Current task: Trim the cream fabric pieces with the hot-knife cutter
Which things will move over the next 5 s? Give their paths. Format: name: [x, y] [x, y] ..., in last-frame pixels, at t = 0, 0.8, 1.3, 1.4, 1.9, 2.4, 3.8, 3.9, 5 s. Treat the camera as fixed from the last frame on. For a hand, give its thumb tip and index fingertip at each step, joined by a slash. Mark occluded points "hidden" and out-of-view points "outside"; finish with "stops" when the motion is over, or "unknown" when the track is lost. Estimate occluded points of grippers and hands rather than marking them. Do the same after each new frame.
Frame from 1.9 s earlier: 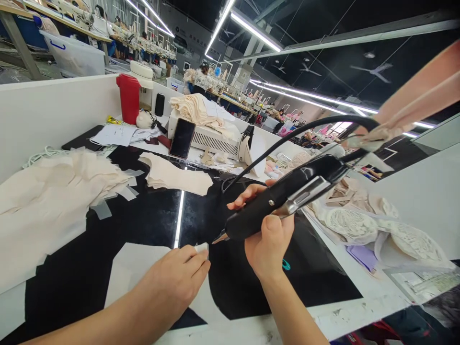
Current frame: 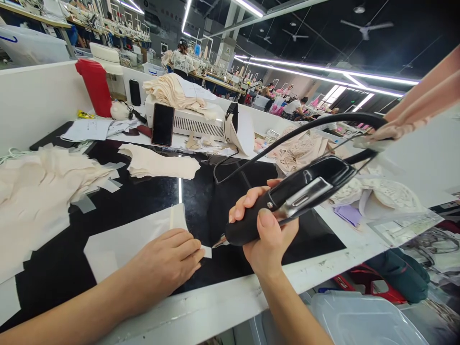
black hot-knife cutter: [283, 203] [282, 201] [287, 210] [285, 210] [286, 211] [291, 212] [268, 200] [268, 199] [277, 210]
left hand: [201, 260]/[207, 256] [202, 259]/[206, 256] [200, 260]/[205, 255] [201, 260]/[205, 255] [192, 247]/[198, 252] [184, 245]/[193, 250] [182, 247]/[191, 250] stops
right hand: [257, 207]/[270, 186] [250, 206]/[265, 187] [259, 218]/[270, 194] [258, 217]/[269, 194] [255, 219]/[268, 195] [260, 219]/[273, 197] [244, 201]/[258, 186] [244, 200]/[258, 185] [250, 213]/[263, 194]

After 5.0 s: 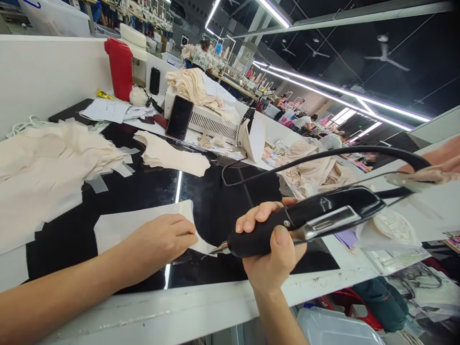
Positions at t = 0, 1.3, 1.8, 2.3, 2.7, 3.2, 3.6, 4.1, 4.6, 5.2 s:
black hot-knife cutter: [300, 221] [296, 184] [279, 176] [272, 174] [270, 182] [275, 190] [269, 192] [274, 188] [277, 193] [280, 196]
cream fabric piece: [146, 232] [176, 253] [169, 247] [166, 251] [164, 254] [164, 260] [164, 260] [164, 260] [167, 269] [146, 243]
left hand: [183, 240]/[194, 245] [204, 225]/[213, 213] [193, 231]/[205, 214] [191, 233]/[199, 216] [191, 232]/[202, 215] [189, 235]/[212, 206] [189, 235]/[212, 209] [190, 236]/[211, 210] [185, 240]/[190, 237] [168, 216]/[180, 218]
right hand: [273, 220]/[285, 203] [275, 181]/[281, 181] [257, 175]/[268, 175] [247, 175]/[260, 176] [245, 183]/[259, 181] [245, 192]/[262, 188] [240, 194]/[256, 190] [247, 189]/[261, 191] [250, 192]/[266, 194] [252, 194]/[265, 194]

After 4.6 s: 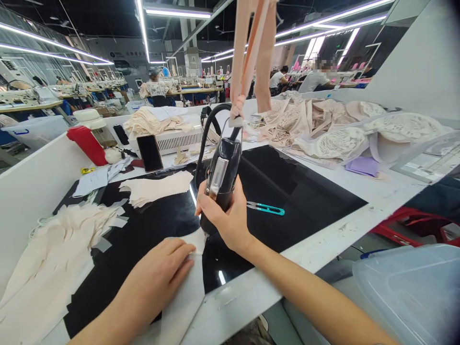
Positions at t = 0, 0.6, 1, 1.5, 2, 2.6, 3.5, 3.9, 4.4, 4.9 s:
black hot-knife cutter: [221, 182] [222, 183] [228, 188] [232, 189] [202, 168] [190, 170] [196, 174] [202, 175] stops
cream fabric piece: [183, 289] [156, 275] [159, 278] [163, 278] [167, 279] [168, 279] [166, 278] [162, 278] stops
left hand: [189, 256]/[196, 251] [166, 243]/[180, 239] [178, 230]/[190, 228] [174, 236]/[187, 233] [174, 241]/[189, 235] [170, 243]/[189, 239] [171, 242]/[190, 237] [168, 243]/[188, 240] [169, 249]/[190, 246] [168, 250]/[190, 248]
right hand: [195, 194]/[215, 187] [195, 196]/[212, 188] [203, 201]/[216, 188] [210, 205]/[220, 184] [183, 177]/[196, 167] [173, 178]/[185, 166] [177, 183]/[189, 171] [183, 183]/[196, 169] [179, 187]/[192, 175] [180, 189]/[193, 178]

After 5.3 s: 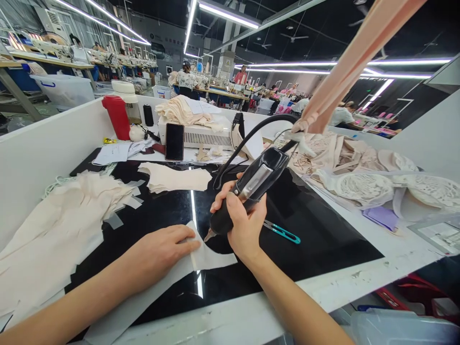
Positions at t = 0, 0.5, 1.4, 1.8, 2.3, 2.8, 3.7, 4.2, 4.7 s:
black hot-knife cutter: [250, 188] [269, 192] [274, 199] [283, 202] [299, 209] [289, 203] [342, 199] stops
cream fabric piece: [167, 274] [175, 274] [177, 274] [179, 274] [175, 265] [177, 264] [173, 283] [192, 264] [177, 169]
left hand: [177, 244]/[199, 248] [189, 253]/[207, 256] [185, 253]/[206, 257] [187, 253]/[206, 258] [202, 267]/[216, 269] [204, 269]/[219, 268] [194, 239]/[199, 243] [195, 200]/[197, 201] [162, 154]/[167, 154]
right hand: [228, 193]/[240, 184] [240, 197]/[251, 188] [242, 204]/[253, 192] [249, 206]/[261, 195] [263, 214]/[277, 197] [253, 209]/[261, 202] [299, 212]/[327, 196] [195, 254]/[184, 239] [203, 169]/[199, 168]

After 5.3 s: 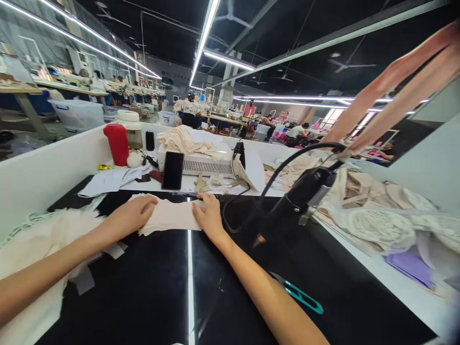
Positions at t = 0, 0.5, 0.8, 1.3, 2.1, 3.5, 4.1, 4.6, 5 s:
cream fabric piece: [171, 215] [160, 213] [168, 217] stops
cream fabric piece: hidden hidden [20, 293] [7, 309] outside [137, 293] [171, 276] [178, 292] [166, 307]
left hand: [155, 207]/[158, 206] [110, 215]/[118, 208] [29, 248]/[21, 248] [22, 271]/[19, 258] outside [149, 250]/[137, 271] unknown
right hand: [195, 204]/[196, 197] [184, 206]/[187, 199] [180, 227]/[174, 227] [170, 263]/[158, 272] [166, 270]/[155, 279] [133, 329]/[162, 313] [165, 269]/[160, 269] [208, 239]/[195, 236] [200, 253]/[182, 258]

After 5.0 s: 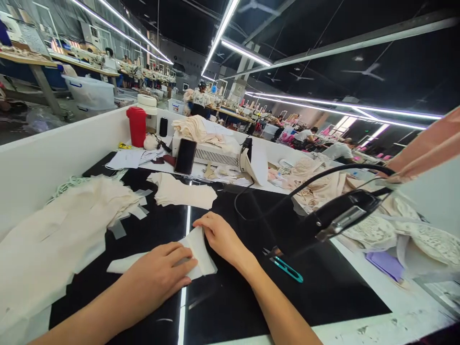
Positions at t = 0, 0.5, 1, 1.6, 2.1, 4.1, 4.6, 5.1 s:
cream fabric piece: [178, 259] [175, 260] [178, 256] [179, 257] [179, 256] [181, 269] [178, 266] [180, 261]
left hand: [191, 272]/[197, 265] [174, 269]/[198, 268] [175, 266]/[194, 270] [179, 267]/[193, 271] [179, 265]/[193, 270] [167, 281]/[201, 293] [188, 283]/[208, 281] [188, 279]/[207, 275]
right hand: [207, 225]/[192, 227] [211, 233]/[196, 236] [206, 272]/[203, 276] [207, 268]/[204, 279] [203, 274]/[206, 279] unknown

